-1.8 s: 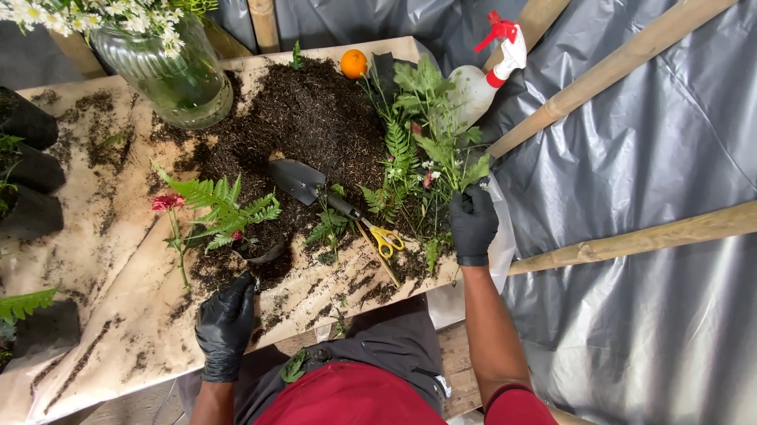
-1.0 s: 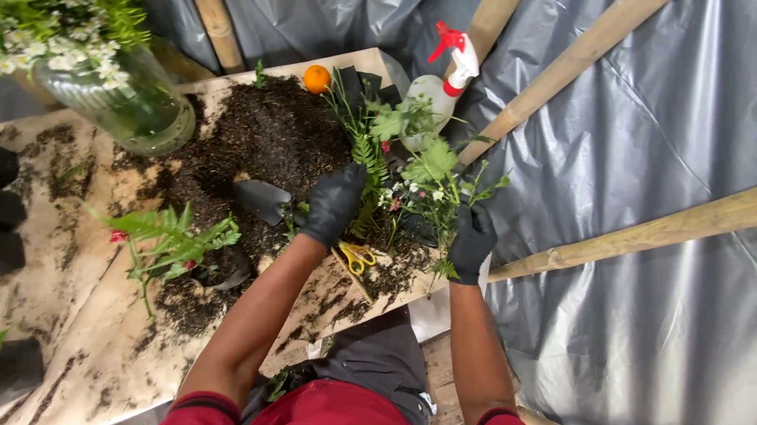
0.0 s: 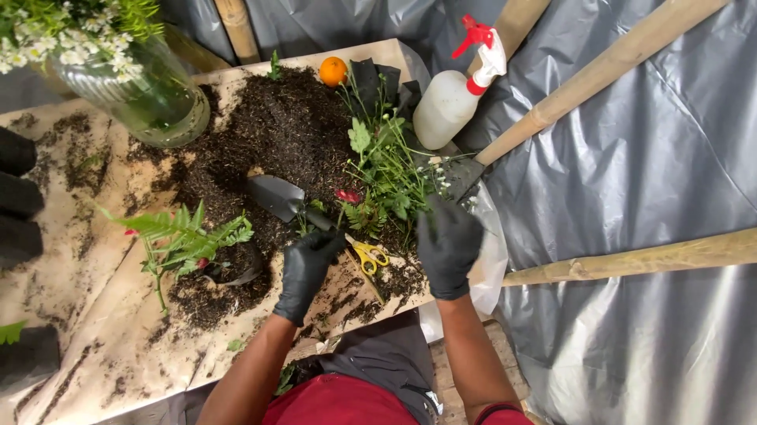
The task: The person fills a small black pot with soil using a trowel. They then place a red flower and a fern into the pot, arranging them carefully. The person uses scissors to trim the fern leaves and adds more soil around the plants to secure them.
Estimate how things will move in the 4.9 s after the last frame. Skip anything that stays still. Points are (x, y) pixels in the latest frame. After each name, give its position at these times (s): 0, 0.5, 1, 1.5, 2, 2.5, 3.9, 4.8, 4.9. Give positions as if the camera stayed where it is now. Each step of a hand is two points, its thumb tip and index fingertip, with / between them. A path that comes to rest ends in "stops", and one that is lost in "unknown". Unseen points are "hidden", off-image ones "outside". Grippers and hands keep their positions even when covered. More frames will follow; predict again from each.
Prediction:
pink flower bud on a stem: hidden hidden (395, 270) (265, 244) (253, 250) (244, 236) (244, 225) (229, 245) (233, 250)
left hand: (350, 240)/(344, 240) (345, 260)/(344, 251) (267, 290)/(261, 280) (222, 288)/(212, 282) (228, 274)/(222, 266) (229, 267)/(223, 261) (225, 264)/(219, 258) (222, 266)/(214, 259) (217, 266)/(209, 259)
right hand: (419, 209)/(424, 196) (389, 219)/(401, 225) (340, 256)/(338, 250) (246, 260)/(240, 242) (236, 254)/(245, 249) (231, 250)/(235, 241) (230, 261)/(242, 257) (229, 258)/(231, 244) (230, 258)/(234, 243)

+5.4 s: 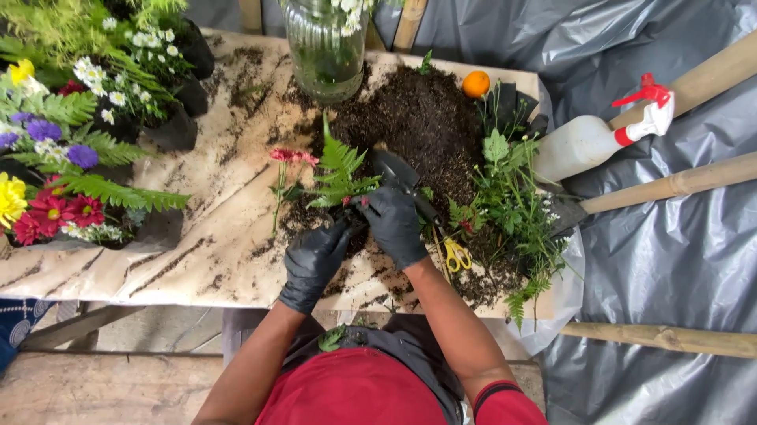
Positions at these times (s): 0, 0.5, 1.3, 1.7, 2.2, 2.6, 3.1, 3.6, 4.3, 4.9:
left hand: (346, 232)/(343, 229) (348, 231)/(344, 228) (348, 231)/(345, 228) (350, 230)/(346, 228) (349, 232)/(346, 231) (349, 230)/(346, 231) (346, 232)/(344, 232) (363, 252)/(368, 242) (391, 272)/(392, 260) (374, 280)/(377, 265)
right hand: (361, 202)/(362, 200) (352, 215)/(359, 206) (354, 207)/(357, 201) (351, 212)/(354, 207) (353, 216)/(355, 208) (357, 214)/(361, 206) (357, 214)/(358, 208) (449, 215)/(448, 205) (536, 249)/(535, 244) (520, 254)/(533, 247)

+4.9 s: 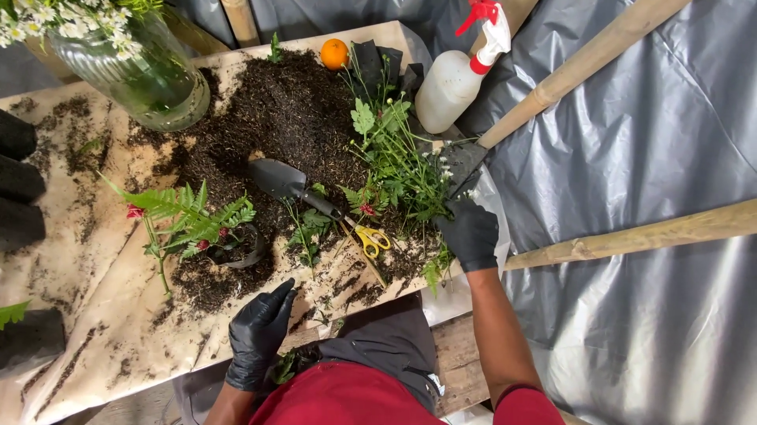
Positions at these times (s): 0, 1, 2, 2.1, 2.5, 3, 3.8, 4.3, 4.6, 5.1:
bunch of leafy green stems: (402, 159) (415, 156) (408, 147) (408, 146) (392, 155) (386, 160) (380, 167) (365, 168) (383, 149) (423, 110)
pink flower bud on a stem: hidden hidden (478, 138) (478, 138) (457, 149) (440, 167) (422, 164) (399, 160) (393, 180) (326, 204)
sprig of tiny white flowers: (442, 163) (472, 173) hidden hidden hidden (397, 190) stops
left hand: (291, 302)/(286, 287) (297, 301)/(295, 287) (297, 306)/(293, 294) (300, 301)/(296, 284) (374, 227)/(373, 214) (431, 212)/(425, 204) (406, 212)/(399, 203) (388, 210)/(382, 202) (377, 232)/(375, 224) (334, 255)/(334, 244)
right hand: (436, 216)/(446, 204) (459, 193)/(463, 216) (472, 150)/(476, 144) (472, 150)/(475, 141) (453, 158)/(455, 150) (437, 176)/(442, 170) (449, 175)/(459, 160) (382, 234)/(390, 237) (415, 207)/(414, 223) (449, 157)/(450, 161)

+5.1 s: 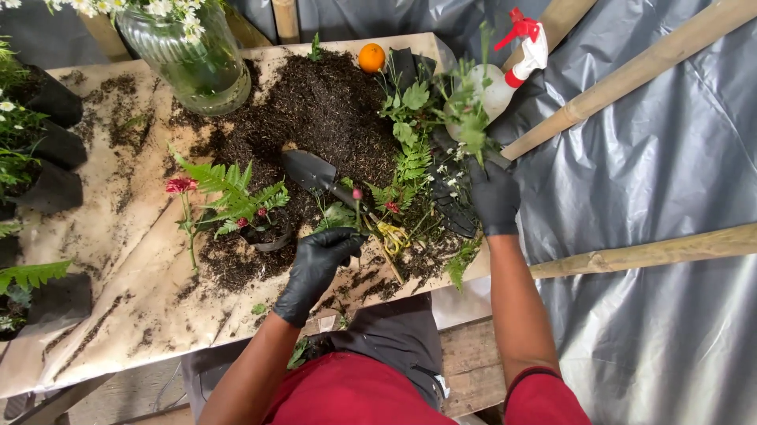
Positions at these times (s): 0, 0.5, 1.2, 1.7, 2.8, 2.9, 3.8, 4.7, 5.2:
bunch of leafy green stems: (468, 109) (471, 144) (464, 141) (456, 148) stops
pink flower bud on a stem: (357, 194) (330, 213) (324, 234) (293, 238) (301, 227) (304, 227) (382, 215) hidden hidden
loose fern frond: (413, 163) (413, 163) (413, 163) (413, 163) (417, 166) (411, 172) (403, 171) (433, 146) (408, 181)
small red flower: hidden hidden hidden hidden (415, 123) (415, 123) (415, 123) (392, 157) (377, 179)
left hand: (360, 242)/(360, 233) (337, 258)/(336, 251) (330, 275)/(330, 270) (305, 281)/(307, 270) (313, 272)/(310, 262) (313, 272)/(311, 263) (357, 247)/(355, 241) (370, 249)/(370, 243) (345, 235)/(348, 232)
right hand: (473, 162)/(473, 167) (481, 189)/(497, 185) (432, 160)/(437, 155) (422, 151)/(426, 149) (456, 134)/(459, 134) (445, 142)/(449, 138) (403, 195)/(407, 198) (400, 172)/(402, 161) (382, 210)/(380, 202)

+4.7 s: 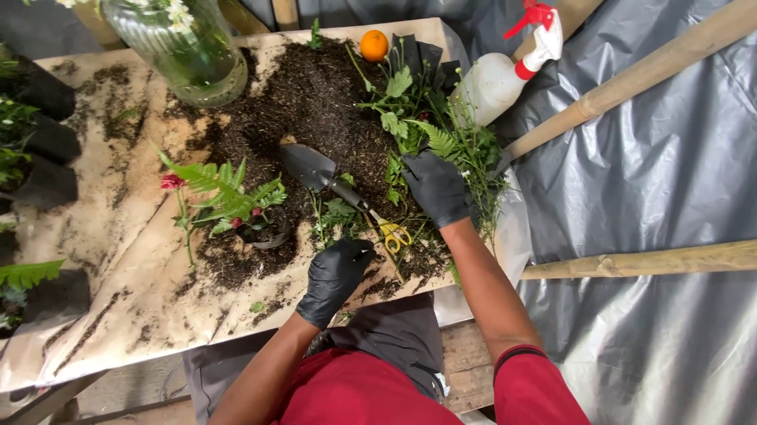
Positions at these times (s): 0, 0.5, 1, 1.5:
loose fern frond: (440, 142) (413, 180) stops
small red flower: (396, 157) (380, 181) (296, 243) (289, 260)
left hand: (372, 250)/(372, 243) (346, 239)/(349, 235) (310, 260)/(313, 258) (287, 267)/(286, 260)
right hand: (405, 169)/(407, 157) (384, 212)/(382, 203) (320, 280)/(312, 279) (302, 274)/(299, 261)

